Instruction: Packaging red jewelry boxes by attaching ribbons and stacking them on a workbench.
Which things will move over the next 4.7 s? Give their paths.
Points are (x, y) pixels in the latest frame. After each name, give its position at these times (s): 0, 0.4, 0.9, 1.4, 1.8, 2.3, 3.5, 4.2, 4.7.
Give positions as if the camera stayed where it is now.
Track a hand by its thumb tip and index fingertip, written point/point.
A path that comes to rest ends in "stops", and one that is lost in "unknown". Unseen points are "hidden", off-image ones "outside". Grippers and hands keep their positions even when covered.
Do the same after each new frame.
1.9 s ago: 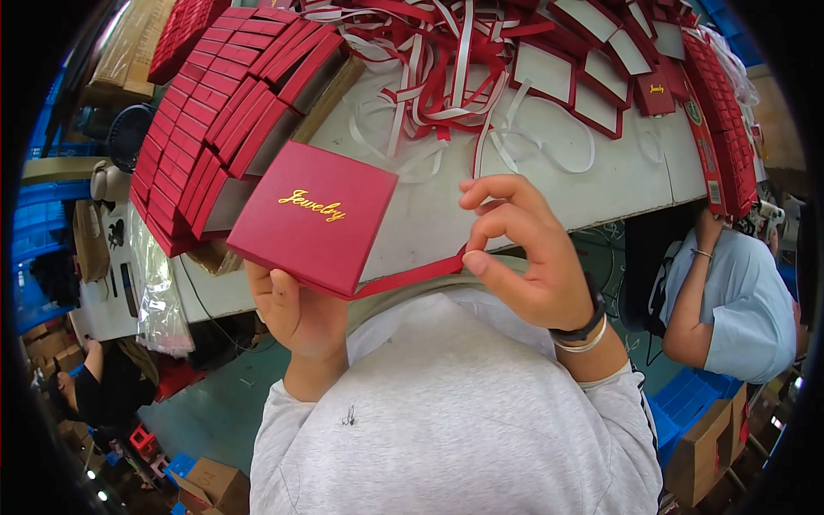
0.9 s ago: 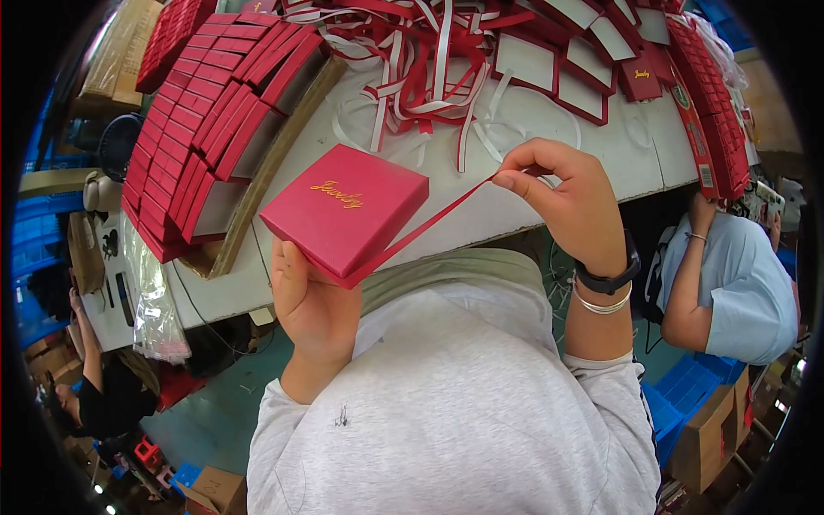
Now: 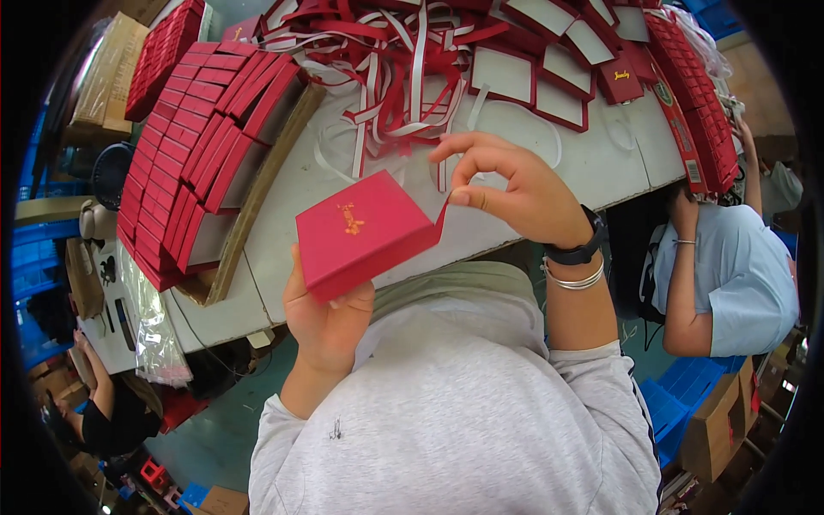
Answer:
red jewelry box lid: (364, 232) (375, 242) (372, 226) (356, 243) (334, 236) (351, 234) (367, 226) (358, 233) (367, 206)
red ribbon strip: (440, 223) (471, 236) (407, 262) (400, 266) (415, 245) (414, 234) (423, 234) (401, 263) (398, 268)
left hand: (286, 252)/(305, 240) (290, 234)/(356, 193) (375, 300)/(380, 244) (325, 309)/(341, 247) (295, 268)/(317, 221) (288, 277)/(319, 238) (294, 276)/(321, 233) (277, 255)/(319, 215) (339, 252)/(352, 200)
right hand: (454, 200)/(462, 194) (450, 262)/(456, 249) (430, 263)/(443, 247) (442, 261)/(442, 237) (465, 245)/(477, 243) (441, 227)/(450, 224) (454, 220)/(464, 223) (427, 255)/(438, 252) (412, 276)/(423, 265)

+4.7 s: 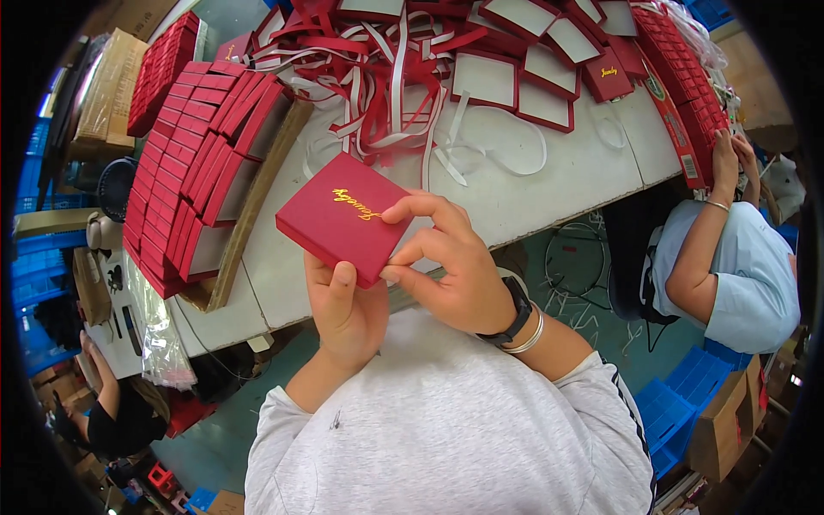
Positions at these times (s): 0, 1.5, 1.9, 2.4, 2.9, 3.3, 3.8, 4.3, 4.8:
red jewelry box lid: (345, 216) (297, 205) (322, 199) (351, 204) (349, 194) (352, 215) (379, 215) (374, 218) (376, 264)
red ribbon strip: (376, 274) (366, 238) (387, 210) (410, 223) (382, 246) (372, 261) hidden hidden hidden
left hand: (318, 260)/(334, 210) (290, 283)/(271, 237) (288, 270)/(287, 216) (283, 250)/(311, 217) (317, 250)/(343, 212) (307, 268)/(337, 220) (314, 261)/(355, 234) (312, 248)/(348, 224) (298, 245)/(367, 221)
right hand: (390, 282)/(400, 271) (427, 221)/(438, 211) (432, 191)/(441, 188) (418, 204)/(421, 205) (396, 240)/(401, 229) (402, 250)/(434, 230) (363, 286)/(423, 161) (388, 261)/(393, 187) (409, 313)/(392, 226)

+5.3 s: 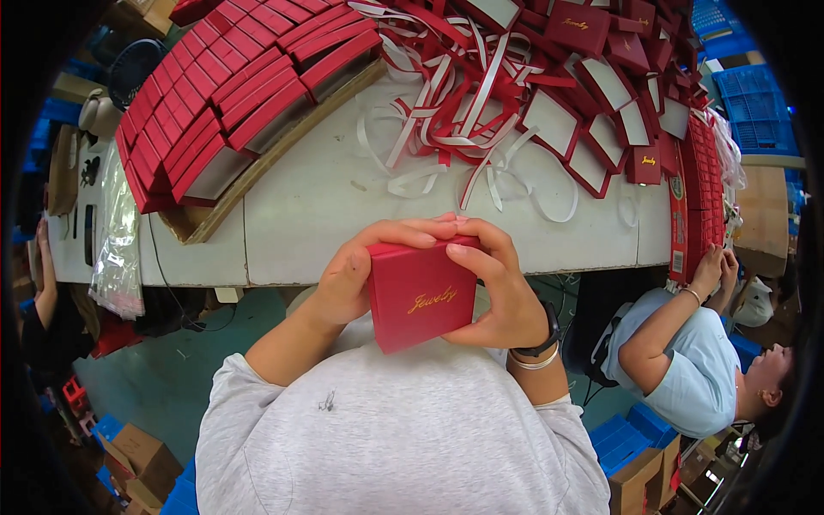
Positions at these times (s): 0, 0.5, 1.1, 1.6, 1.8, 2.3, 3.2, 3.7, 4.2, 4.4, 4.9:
red jewelry box lid: (422, 294) (322, 242) (218, 200) (230, 183) (233, 179) (217, 178) (210, 196) (220, 207) (228, 185) (244, 166) (225, 179)
left hand: (353, 243)/(420, 226) (289, 297)/(249, 258) (208, 230)/(187, 213) (213, 221)/(192, 200) (217, 219)/(206, 206) (220, 216)/(212, 198) (183, 184)/(192, 177) (184, 162)/(206, 181) (212, 175)/(219, 176) (230, 201)/(223, 188) (220, 194)/(226, 185)
right hand: (438, 320)/(446, 250) (351, 291)/(343, 184) (221, 211)/(230, 156) (260, 187)/(263, 148) (269, 178)/(271, 130) (248, 180)/(222, 146) (223, 183)/(199, 157) (229, 194)/(201, 175) (251, 205)/(217, 137) (275, 189)/(258, 131) (250, 183)/(225, 153)

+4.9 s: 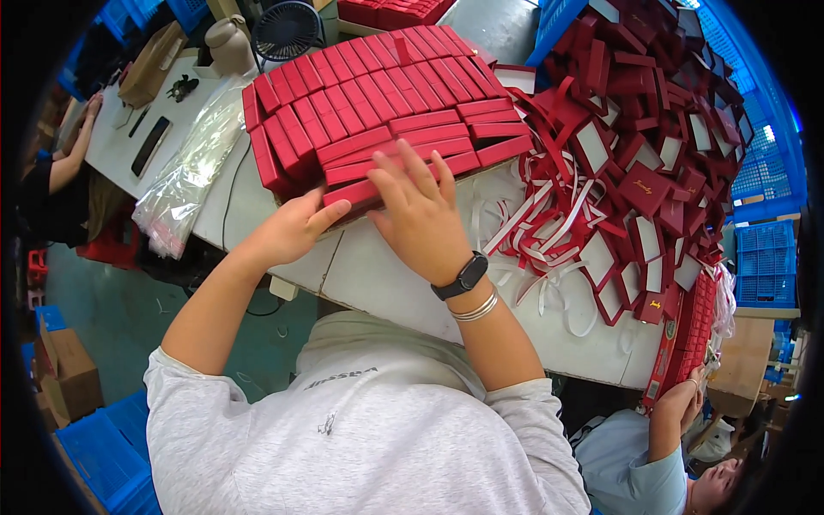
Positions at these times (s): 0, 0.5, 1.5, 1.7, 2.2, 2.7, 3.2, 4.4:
red jewelry box lid: (354, 196) (346, 194) (375, 196) (379, 192) (359, 204) (352, 196) (369, 192) (371, 211)
left hand: (344, 206)/(340, 197) (337, 210)/(336, 192) (328, 155)/(347, 190) (339, 166)/(352, 191) (337, 161)/(353, 185) (332, 152)/(352, 185) (347, 185)/(350, 196) (354, 253)/(331, 182)
right hand: (379, 213)/(377, 178) (376, 209)/(370, 188) (428, 184)/(458, 151) (423, 180)/(455, 147) (350, 206)/(377, 161) (340, 202)/(370, 152) (442, 168)/(474, 133) (474, 122)/(502, 108)

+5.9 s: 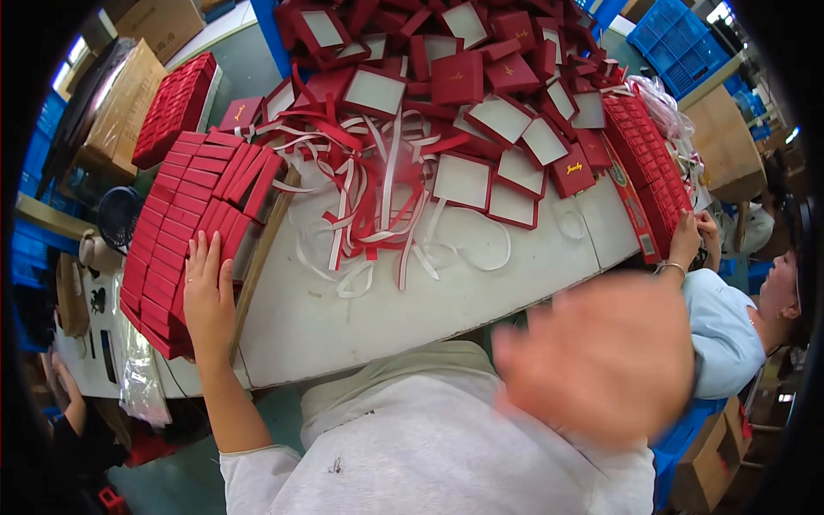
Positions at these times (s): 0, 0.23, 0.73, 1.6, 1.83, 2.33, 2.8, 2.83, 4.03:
red jewelry box lid: (500, 120) (490, 116) (346, 317) (310, 323) (271, 336) (302, 283) (341, 334) (339, 333) (326, 323)
red ribbon strip: hidden hidden hidden (371, 203) (517, 175) (414, 325) (377, 353) (375, 351) (381, 337)
left hand: (222, 267)/(211, 242) (226, 273)/(214, 249) (325, 335)/(322, 311) (321, 360)/(322, 349) (281, 366)/(267, 351) (329, 314)/(323, 297) (372, 361)/(368, 342) (370, 360)/(366, 342) (366, 348)/(371, 332)
right hand: (497, 334)/(494, 294) (494, 136)/(500, 120) (384, 340)/(374, 327) (385, 202)/(376, 199) (643, 224)/(631, 185) (419, 334)/(408, 351) (370, 349)/(369, 364) (365, 347)/(364, 356) (389, 347)/(389, 337)

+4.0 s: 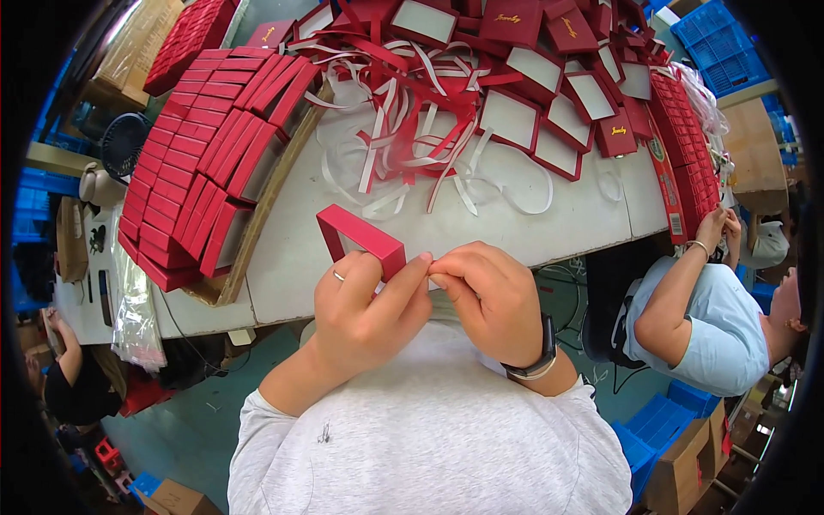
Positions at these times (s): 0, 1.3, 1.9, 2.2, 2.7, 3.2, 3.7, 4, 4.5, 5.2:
red jewelry box lid: (360, 245) (446, 252) (522, 238) (517, 236) (529, 277) (444, 229) (435, 245) (388, 243) (454, 216) (424, 208)
red ribbon strip: (431, 267) (631, 329) outside (631, 505) (603, 325) (490, 281) (477, 288) (601, 337) (460, 299) (441, 265)
white ribbon backing strip: hidden (530, 278) (597, 377) (550, 313) hidden hidden hidden hidden hidden hidden
left hand: (408, 278)/(422, 258) (461, 249)/(468, 242) (545, 273)/(546, 269) (549, 270)/(542, 264) (541, 316)/(556, 297) (480, 291)/(481, 273) (453, 289)/(452, 272) (316, 309)/(319, 260) (393, 210)/(417, 182) (400, 242)/(398, 201)
right hand: (438, 279)/(441, 268) (683, 368)/(681, 371) unknown

